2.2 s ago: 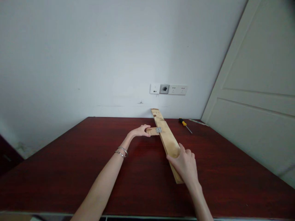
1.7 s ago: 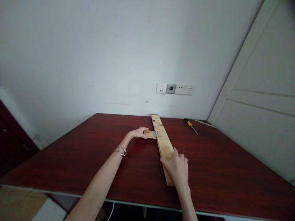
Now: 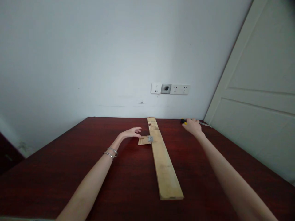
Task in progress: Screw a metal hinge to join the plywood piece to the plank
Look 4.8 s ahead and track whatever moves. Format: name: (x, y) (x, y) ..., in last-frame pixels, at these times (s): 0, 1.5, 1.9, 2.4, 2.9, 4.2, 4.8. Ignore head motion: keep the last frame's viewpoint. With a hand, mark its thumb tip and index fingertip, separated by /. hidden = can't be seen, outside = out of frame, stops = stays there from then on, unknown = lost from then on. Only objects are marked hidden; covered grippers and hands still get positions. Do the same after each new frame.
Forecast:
yellow and black screwdriver: (185, 123) hidden (163, 110) (154, 115) (152, 118) stops
left hand: (142, 138)/(142, 129) (145, 148)/(147, 138) (146, 148)/(147, 139) (146, 147)/(146, 139) stops

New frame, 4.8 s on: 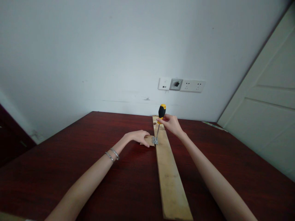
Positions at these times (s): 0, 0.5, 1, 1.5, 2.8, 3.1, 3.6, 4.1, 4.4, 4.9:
right hand: (158, 118)/(160, 121) (159, 120)/(165, 104) (161, 115)/(162, 106) (161, 113)/(160, 105) (159, 114)/(158, 106) (161, 115)/(158, 106) (159, 115)/(157, 105) (162, 116)/(158, 105) (160, 114)/(157, 105) (160, 114)/(157, 103)

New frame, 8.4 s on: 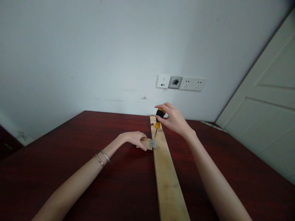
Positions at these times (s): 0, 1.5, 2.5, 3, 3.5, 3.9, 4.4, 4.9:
left hand: (147, 151)/(146, 142) (147, 152)/(146, 142) (146, 151)/(147, 139) (147, 142)/(147, 139) stops

